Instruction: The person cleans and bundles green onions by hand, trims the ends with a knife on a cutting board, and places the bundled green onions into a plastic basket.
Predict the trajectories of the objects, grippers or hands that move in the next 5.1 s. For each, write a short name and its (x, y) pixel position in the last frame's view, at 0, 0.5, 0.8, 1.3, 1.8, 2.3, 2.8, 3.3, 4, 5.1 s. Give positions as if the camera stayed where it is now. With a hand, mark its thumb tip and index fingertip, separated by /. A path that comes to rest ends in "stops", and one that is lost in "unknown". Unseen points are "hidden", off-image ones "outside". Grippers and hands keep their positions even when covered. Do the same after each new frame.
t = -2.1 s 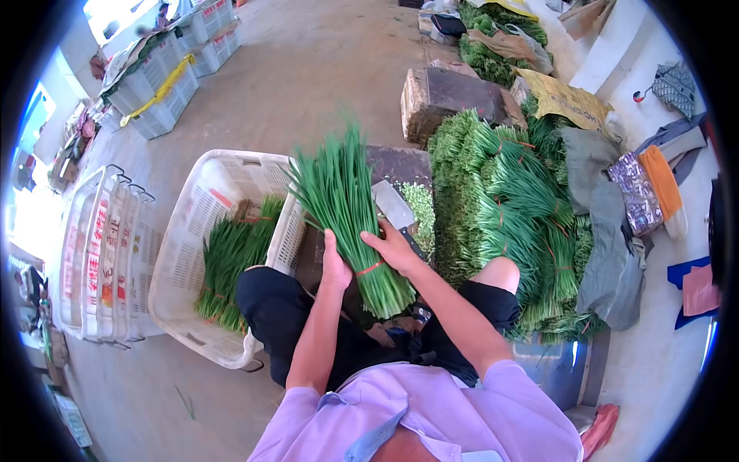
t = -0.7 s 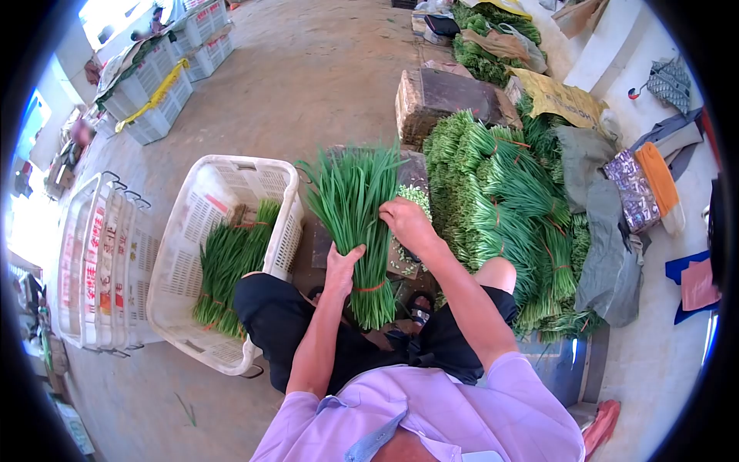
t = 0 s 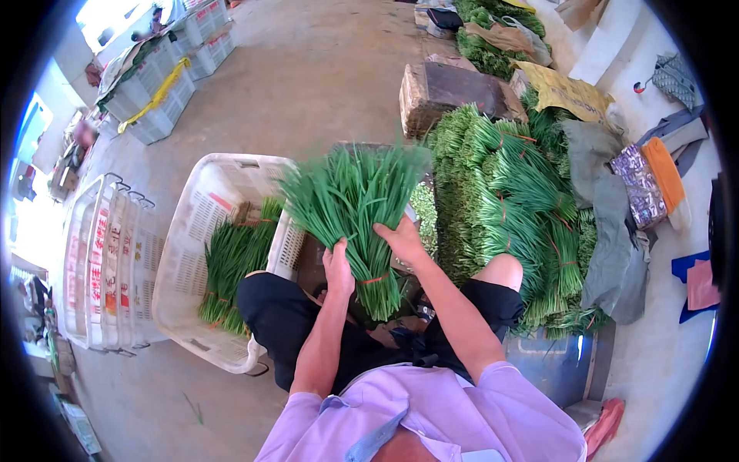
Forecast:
banded bundle of green onions: (364, 233) (361, 235) (360, 235) (361, 236) (363, 234) (365, 239) (346, 238) (344, 239) (341, 238) (336, 237)
left hand: (342, 240)/(343, 232) (345, 239)/(346, 233) (346, 240)/(349, 234) (349, 241)/(352, 235) (342, 235)/(352, 226) (352, 239)/(352, 232) (328, 236)/(336, 231) (328, 237)/(334, 232) (326, 236)/(330, 231) (314, 237)/(322, 229)
right hand: (375, 226)/(382, 208) (392, 219)/(408, 200) (367, 236)/(365, 225) (365, 244)/(365, 236) (396, 234)/(400, 228) (371, 253)/(381, 231) (380, 249)/(386, 244) (375, 250)/(378, 249) (376, 244)/(377, 245) (408, 316)/(410, 314)

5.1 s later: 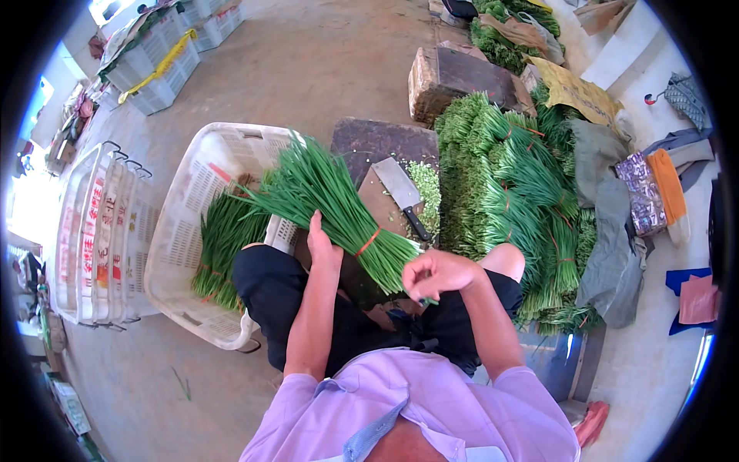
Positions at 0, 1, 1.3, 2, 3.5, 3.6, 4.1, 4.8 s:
banded bundle of green onions: (338, 213) (364, 215) (368, 211) (371, 215) (362, 213) (363, 213) (372, 217) (373, 221)
left hand: (317, 211)/(324, 203) (362, 217)/(359, 207) (357, 217)/(354, 207) (364, 218)/(347, 202) (353, 216)/(352, 210) (353, 216)/(352, 210) (365, 224)/(364, 214) (370, 228)/(367, 219)
right hand: (412, 296)/(413, 295) (364, 236)/(378, 197) (380, 215)/(389, 200) (379, 223)/(391, 206) (373, 225)/(378, 225) (371, 230)/(375, 228) (362, 197)/(370, 203) (523, 153)/(535, 135)

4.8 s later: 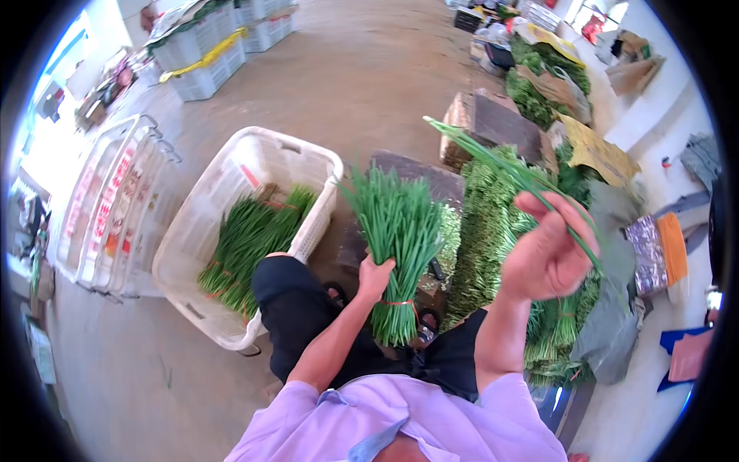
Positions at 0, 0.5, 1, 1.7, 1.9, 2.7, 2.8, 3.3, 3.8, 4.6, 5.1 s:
single green onion stalk: (514, 176) (461, 102) (409, 146) stops
left hand: (393, 260)/(390, 251) (390, 258)/(388, 249) (384, 252)/(383, 244) (392, 255)/(392, 246) (391, 257)/(391, 248) (398, 262)/(399, 255) (397, 261)/(398, 254) (399, 261)/(399, 253) (402, 264)/(403, 255) stops
right hand: (556, 216)/(567, 203) (487, 140)/(499, 122) (408, 234)/(406, 229) (408, 226)/(410, 218) (399, 228)/(400, 231) (396, 227)/(394, 221) (410, 214)/(407, 213) (434, 189)/(433, 190) (459, 163)/(455, 168) (450, 186)/(448, 183) (463, 185)/(461, 188)

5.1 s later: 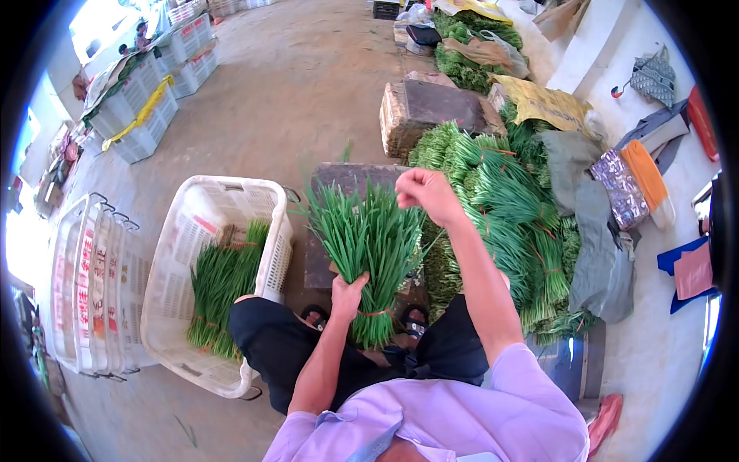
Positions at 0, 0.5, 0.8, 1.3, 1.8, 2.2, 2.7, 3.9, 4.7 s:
banded bundle of green onions: (369, 262) (368, 262) (370, 262) (372, 265) (372, 266) (371, 267) (369, 267) (357, 260) (353, 260)
left hand: (366, 275)/(365, 266) (364, 274)/(364, 267) (367, 276)/(366, 268) (369, 278)/(369, 271) (371, 279)/(371, 270) (371, 279)/(371, 273) (368, 278)/(369, 271) (346, 263)/(343, 254) (334, 263)/(329, 255)
right hand: (399, 181)/(398, 184) (394, 229)/(391, 229) (395, 216)/(393, 215) (380, 185)/(379, 181) (377, 186)/(379, 196) (372, 180)/(368, 184) (362, 209)/(365, 213) (361, 269)/(385, 239) (370, 256)/(371, 246)

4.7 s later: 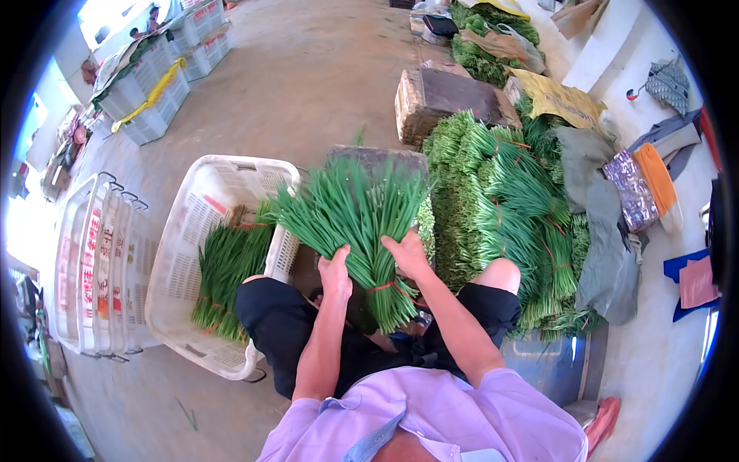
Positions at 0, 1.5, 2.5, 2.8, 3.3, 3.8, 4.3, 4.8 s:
banded bundle of green onions: (366, 243) (358, 245) (377, 239) (373, 240) (382, 236) (381, 237) (370, 241) (372, 244)
thin green onion leaf: hidden hidden (446, 152) (417, 138) (373, 120) (336, 107) stops
left hand: (347, 245)/(342, 236) (349, 249)/(343, 242) (379, 257)/(348, 236) (371, 252)/(348, 240) (368, 245)/(364, 240) (368, 241)/(362, 232) (364, 245)/(352, 234) (369, 248)/(354, 236)
right hand: (383, 239)/(384, 229) (372, 251)/(375, 248) (459, 151)/(459, 148) (422, 166)/(432, 146) (390, 235)/(401, 223) (390, 240)/(394, 232) (392, 238)/(424, 211) (373, 238)/(373, 229)

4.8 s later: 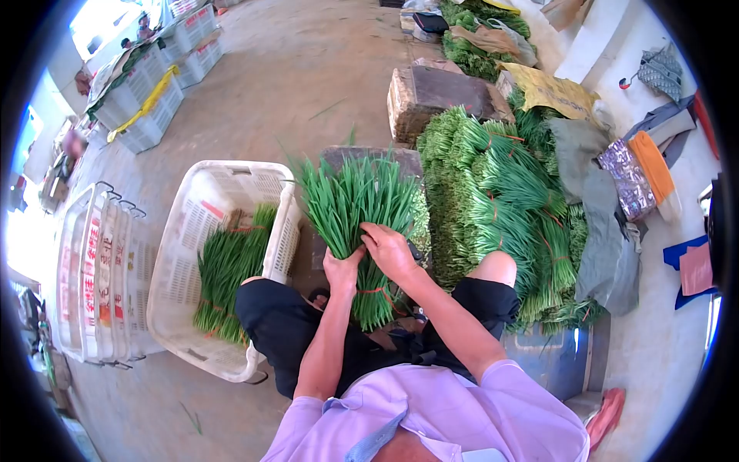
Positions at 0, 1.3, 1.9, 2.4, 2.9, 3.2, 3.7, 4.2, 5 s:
banded bundle of green onions: (366, 241) (370, 243) (375, 244) (377, 245) (374, 245) (375, 245) (374, 247) (382, 246) (365, 237)
left hand: (364, 246)/(349, 235) (373, 251)/(359, 240) (376, 253)/(362, 241) (377, 254)/(363, 243) (374, 253)/(361, 242) (376, 254)/(361, 242) (377, 255)/(361, 243) (381, 257)/(361, 243) (354, 241)/(350, 233)
right hand: (367, 236)/(366, 226) (383, 182)/(380, 179) (386, 190)/(383, 190) (377, 189)/(374, 188) (393, 244)/(388, 242) (374, 211)/(376, 214) (367, 200)/(367, 205) (359, 198)/(359, 199) (403, 279)/(409, 264)

